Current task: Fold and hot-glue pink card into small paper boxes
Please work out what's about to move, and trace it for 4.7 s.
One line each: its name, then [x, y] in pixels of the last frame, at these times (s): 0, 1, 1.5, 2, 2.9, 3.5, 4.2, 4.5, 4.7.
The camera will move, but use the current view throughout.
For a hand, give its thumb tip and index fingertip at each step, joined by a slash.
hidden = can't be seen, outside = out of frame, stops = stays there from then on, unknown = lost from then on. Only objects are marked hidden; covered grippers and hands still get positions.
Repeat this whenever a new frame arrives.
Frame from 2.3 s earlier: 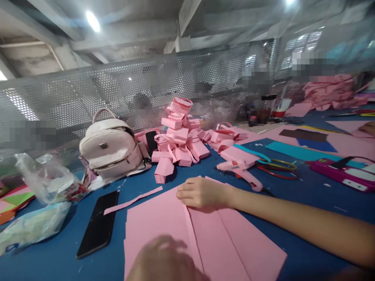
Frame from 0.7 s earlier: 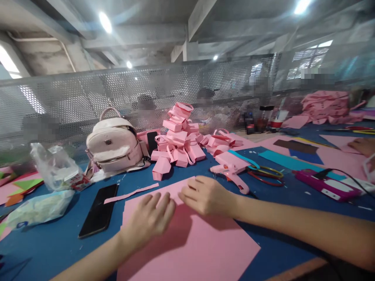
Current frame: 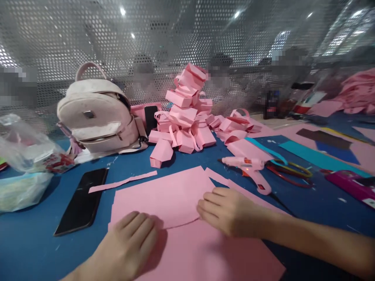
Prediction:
pink card piece with a folded edge: [179, 216] [169, 201] [169, 203] [173, 202] [171, 207] [167, 205] [171, 202] [174, 202] [174, 202]
left hand: [154, 239]/[163, 232] [148, 202]/[152, 213] [149, 211]/[154, 218] [150, 215]/[175, 209] [152, 237]/[161, 215] [159, 244]/[172, 223] [160, 246]/[172, 223] [163, 249]/[173, 224] [163, 257]/[172, 225]
right hand: [204, 214]/[205, 222] [187, 198]/[196, 202] [186, 200]/[196, 204] [190, 203]/[197, 204] [184, 201]/[194, 206] [192, 250]/[173, 219] [196, 227]/[180, 210] [203, 221]/[188, 208] [208, 216]/[192, 207]

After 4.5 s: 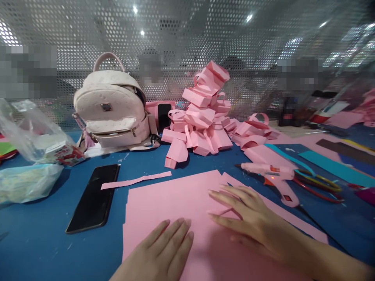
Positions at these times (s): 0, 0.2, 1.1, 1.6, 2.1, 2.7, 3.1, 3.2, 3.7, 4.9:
pink card piece with a folded edge: [193, 209] [194, 209] [201, 214] [204, 208] [211, 198] [211, 190] [253, 263] [251, 265] [227, 246] [223, 236]
left hand: [185, 263]/[194, 234] [186, 272]/[193, 235] [179, 223]/[180, 229] [190, 214]/[191, 224] [193, 212]/[192, 223] [191, 191]/[179, 203] [223, 219]/[215, 232] [220, 215]/[210, 226] [207, 212]/[193, 223] [202, 212]/[185, 218]
right hand: [228, 234]/[210, 217] [232, 228]/[214, 216] [224, 216]/[227, 217] [211, 216]/[214, 213] [240, 200]/[230, 201] [247, 177]/[232, 175] [230, 224]/[211, 207] [225, 243]/[202, 215] [200, 218]/[206, 222] [200, 209]/[207, 211]

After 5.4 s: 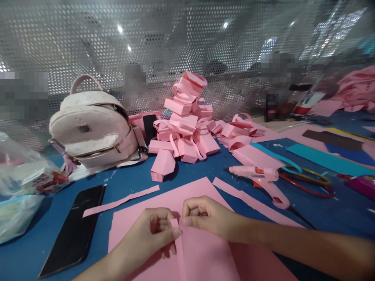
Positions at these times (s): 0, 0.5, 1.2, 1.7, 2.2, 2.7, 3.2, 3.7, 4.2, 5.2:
pink card piece with a folded edge: [204, 253] [203, 251] [200, 247] [199, 249] [200, 246] [199, 246] [194, 227] [192, 221] [191, 227] [192, 227]
left hand: [187, 232]/[174, 237] [186, 236]/[171, 245] [180, 243]/[168, 241] [179, 249]/[171, 248] [179, 252]/[172, 254] [177, 245]/[173, 256] [172, 205]/[163, 219] [173, 210]/[164, 217] [174, 214]/[164, 232] [174, 216]/[163, 229]
right hand: [179, 225]/[190, 225] [179, 225]/[192, 224] [183, 229]/[197, 219] [184, 227]/[197, 216] [185, 224]/[197, 214] [187, 223]/[195, 213] [186, 205]/[182, 208] [185, 203]/[191, 209] [185, 198]/[198, 209] [186, 198]/[196, 209]

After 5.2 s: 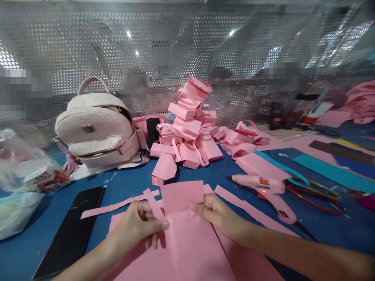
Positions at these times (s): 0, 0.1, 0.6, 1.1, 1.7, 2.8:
pink card piece with a folded edge: [192, 238] [192, 237] [195, 238] [195, 233] [193, 231] [193, 229]
left hand: [173, 224]/[162, 237] [171, 222]/[162, 234] [173, 224]/[163, 239] [174, 226]/[164, 238] [176, 227]/[166, 243] [176, 232]/[164, 241]
right hand: [187, 206]/[196, 218] [188, 203]/[195, 217] [185, 223]/[197, 221] [186, 215]/[193, 217] [186, 209]/[189, 212] [187, 214]/[184, 213]

